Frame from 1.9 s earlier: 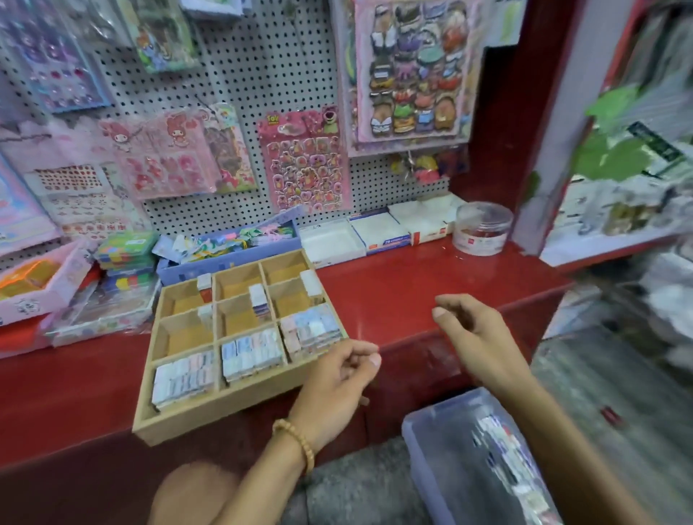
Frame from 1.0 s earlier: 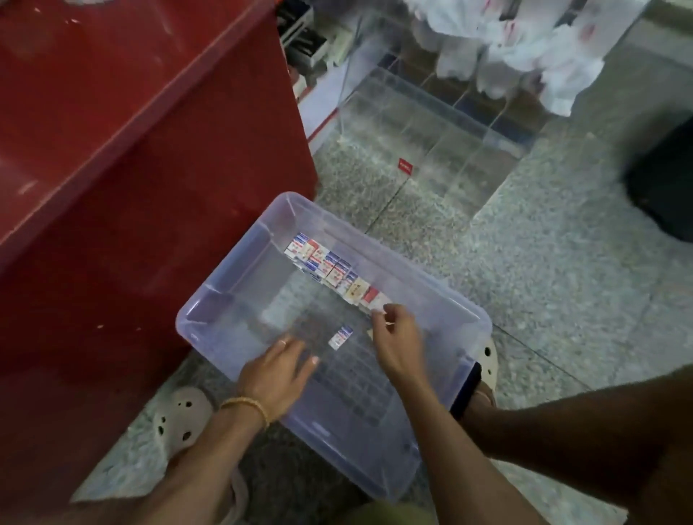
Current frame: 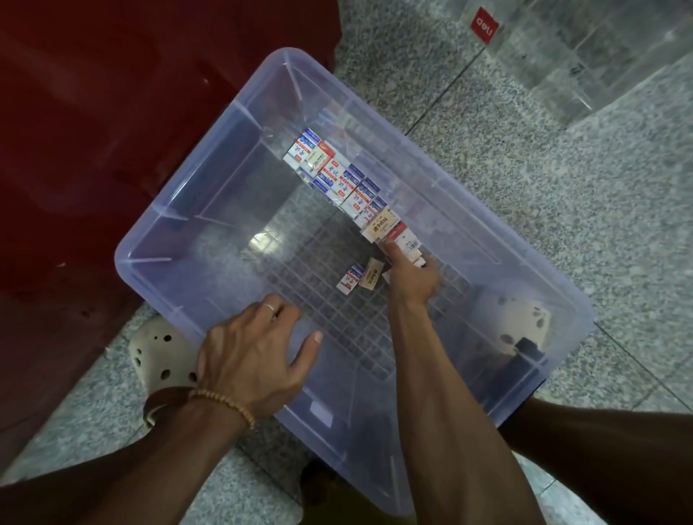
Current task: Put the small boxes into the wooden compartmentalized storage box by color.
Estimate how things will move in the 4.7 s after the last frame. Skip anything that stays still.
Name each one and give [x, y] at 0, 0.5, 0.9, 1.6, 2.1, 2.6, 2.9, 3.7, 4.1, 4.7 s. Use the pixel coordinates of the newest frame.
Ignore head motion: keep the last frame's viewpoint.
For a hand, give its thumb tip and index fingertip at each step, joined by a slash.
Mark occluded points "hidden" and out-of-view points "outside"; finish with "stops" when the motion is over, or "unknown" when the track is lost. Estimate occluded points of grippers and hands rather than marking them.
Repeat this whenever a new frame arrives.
handful of small eraser boxes: [406, 246] [401, 244] [393, 265] hidden hidden hidden hidden hidden hidden hidden

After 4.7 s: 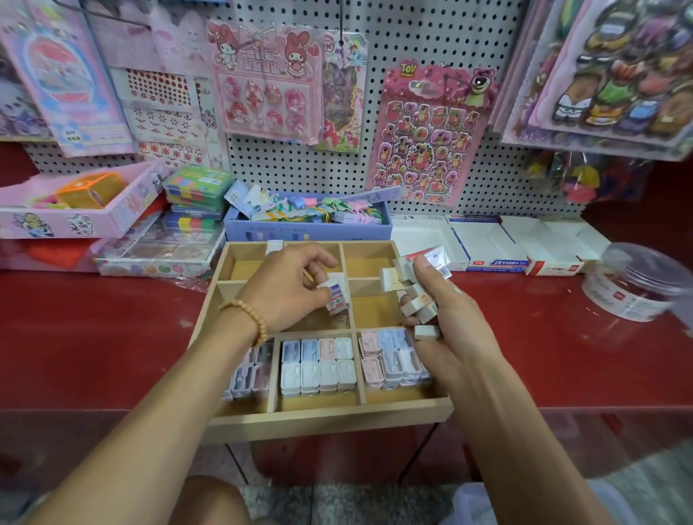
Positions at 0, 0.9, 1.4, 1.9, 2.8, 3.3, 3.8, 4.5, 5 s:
handful of small eraser boxes: [418, 290] [443, 309] [477, 309] [507, 320] [477, 311] [382, 279] [346, 273] [347, 285] [340, 296]
blue and white eraser box: [334, 292] hidden hidden hidden hidden [339, 315] stops
beige eraser box: [391, 279] [409, 286] [415, 287] [411, 301] [415, 312] stops
red and white eraser box: hidden [430, 273] [450, 287] [482, 300] [447, 290] [323, 254] [270, 264] hidden hidden
white eraser box: hidden hidden [487, 276] [517, 291] [479, 281] [380, 251] [342, 247] [340, 263] [322, 287]
left hand: [331, 292]/[339, 268] [411, 283]/[408, 274] [411, 286]/[411, 269] [413, 298]/[417, 287] [419, 259]/[426, 271] [310, 255]/[309, 228] [262, 257]/[270, 252] [312, 230]/[319, 241] [309, 290]/[318, 259]
right hand: [410, 261]/[399, 267] [431, 278]/[419, 285] [455, 282]/[457, 285] [488, 294]/[484, 298] [452, 290]/[455, 293] [362, 258]/[368, 259] [329, 253]/[334, 251] [326, 270]/[329, 264] [322, 270]/[329, 273]

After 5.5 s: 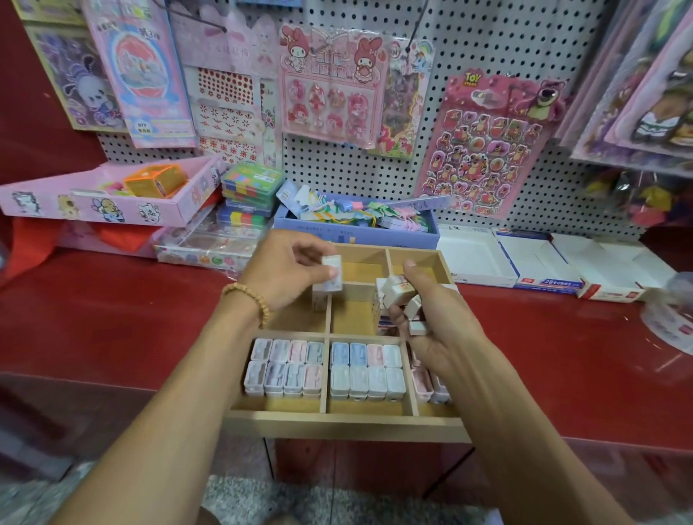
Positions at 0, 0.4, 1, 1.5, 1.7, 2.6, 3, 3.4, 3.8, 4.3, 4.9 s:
handful of small eraser boxes: [405, 300] [414, 307] [407, 306] [422, 300] [427, 303] [466, 310] [498, 324] [554, 352] [529, 342] [526, 349] [509, 340]
white eraser box: [329, 273] [320, 298] [319, 300] [319, 303] [319, 304] hidden hidden hidden hidden hidden hidden
white eraser box: [390, 287] [390, 294] [383, 295] [380, 270] [351, 260] [319, 299] [319, 302] stops
beige eraser box: [401, 290] [404, 299] [396, 299] [391, 289] [389, 279] [435, 276] [460, 292] [461, 299] [431, 291] [431, 290] hidden
red and white eraser box: hidden hidden hidden hidden hidden hidden hidden [568, 346] [534, 331] [517, 325] [490, 300]
blue and white eraser box: hidden hidden hidden hidden hidden hidden hidden [555, 371] [536, 364] [533, 368] [510, 345]
left hand: [337, 273]/[338, 254] [325, 301]/[324, 287] [371, 280]/[364, 274] [380, 285]/[376, 276] [343, 258]/[346, 252] [319, 309]/[320, 295] [438, 276]/[434, 270] [456, 303]/[475, 281] [426, 286]/[437, 274] [432, 291]/[440, 283] [471, 301]/[473, 287]
right hand: [399, 260]/[395, 278] [403, 281]/[400, 289] [395, 277]/[397, 288] [389, 278]/[383, 279] [395, 274]/[393, 288] [435, 281]/[438, 277] [460, 294]/[460, 286] [546, 302]/[535, 318] [513, 331]/[512, 309] [503, 325]/[503, 316] [482, 288]/[478, 286]

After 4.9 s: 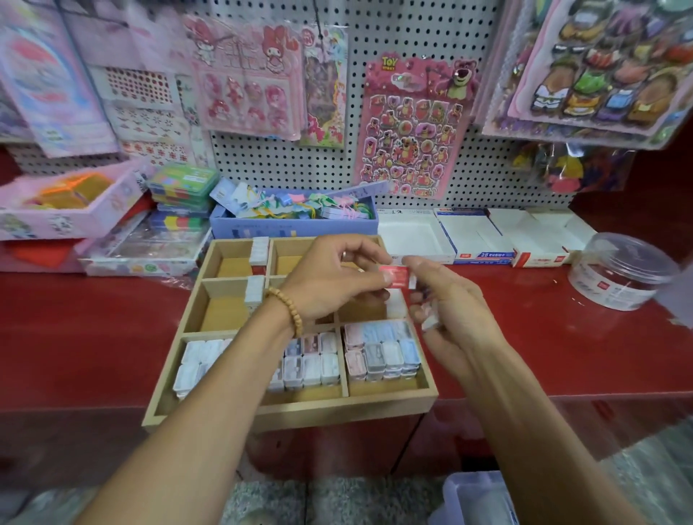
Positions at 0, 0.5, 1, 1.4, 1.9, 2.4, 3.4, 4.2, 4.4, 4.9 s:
red and white eraser box: [395, 277] [282, 249] [245, 259] [256, 255] hidden hidden [260, 269] stops
blue and white eraser box: [430, 318] [344, 268] [317, 249] [321, 252] [333, 257] [320, 302] hidden hidden hidden hidden
left hand: [389, 280]/[388, 267] [281, 250]/[286, 234] [249, 257]/[254, 247] [261, 264]/[259, 263] [317, 250]/[317, 247] [320, 285]/[329, 273] [399, 325]/[398, 324] outside outside outside
right hand: [401, 267]/[399, 265] [346, 273]/[348, 255] [323, 254]/[327, 250] [327, 259]/[334, 257] [341, 264]/[344, 260] [416, 303]/[407, 296] [530, 357]/[516, 350] outside outside outside

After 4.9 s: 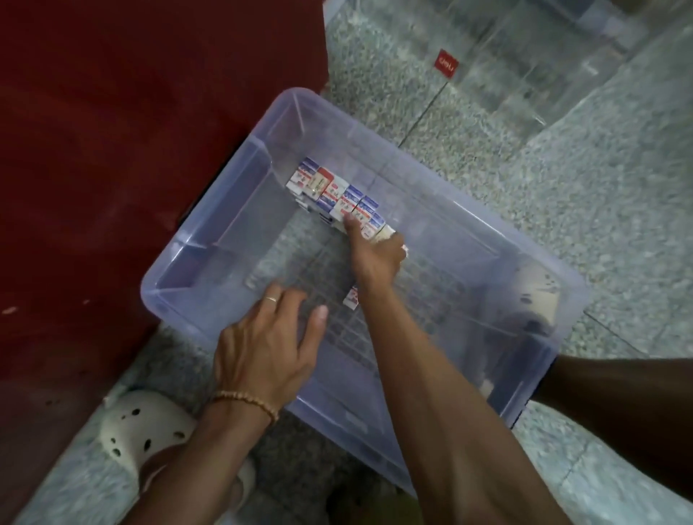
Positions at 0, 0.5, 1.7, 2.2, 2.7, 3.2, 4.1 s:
handful of small eraser boxes: [377, 231] [372, 227] [367, 225] [334, 224] hidden hidden hidden
small stack of beige eraser boxes: hidden hidden [352, 212] [299, 211] hidden hidden hidden
left hand: [319, 306]/[305, 306] [317, 302]/[300, 303] [310, 293]/[305, 288] [150, 299]/[187, 241] unknown
right hand: [345, 211]/[383, 235] [338, 201]/[376, 220] [357, 211]/[348, 223] [311, 218]/[263, 197] unknown

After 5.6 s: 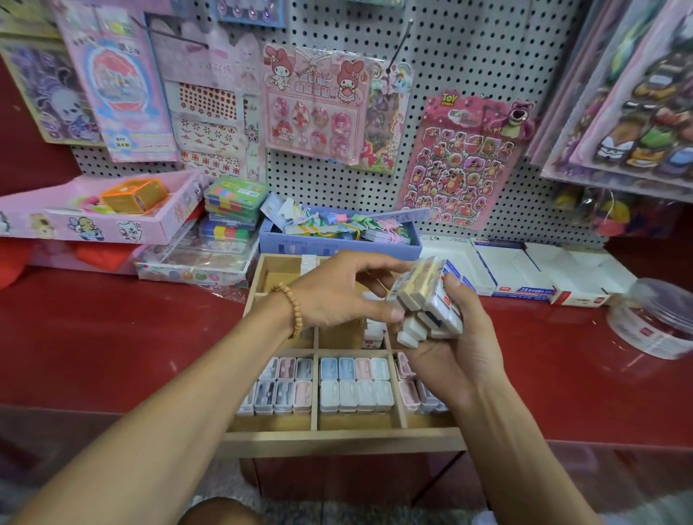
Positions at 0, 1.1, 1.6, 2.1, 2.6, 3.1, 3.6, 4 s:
handful of small eraser boxes: [427, 301] [444, 321] [430, 318] [441, 304] [533, 321] [538, 328] [532, 333] [523, 334]
white eraser box: [394, 304] [306, 325] hidden hidden hidden [306, 326] stops
small stack of beige eraser boxes: [419, 283] [426, 302] [413, 300] [414, 288] [410, 293] [417, 306] [421, 307] [428, 304]
left hand: [400, 319]/[411, 269] [305, 334]/[311, 320] [356, 277]/[360, 282] [411, 293]/[422, 276] [413, 298]/[412, 275] [421, 310]/[422, 287] [412, 309]/[424, 295] [434, 288]/[435, 278]
right hand: [431, 272]/[395, 277] [439, 299]/[419, 293] [425, 299]/[405, 294] [426, 282]/[407, 279] [517, 295]/[514, 301] [525, 306]/[510, 304] [515, 312]/[504, 309] [509, 313]/[490, 308]

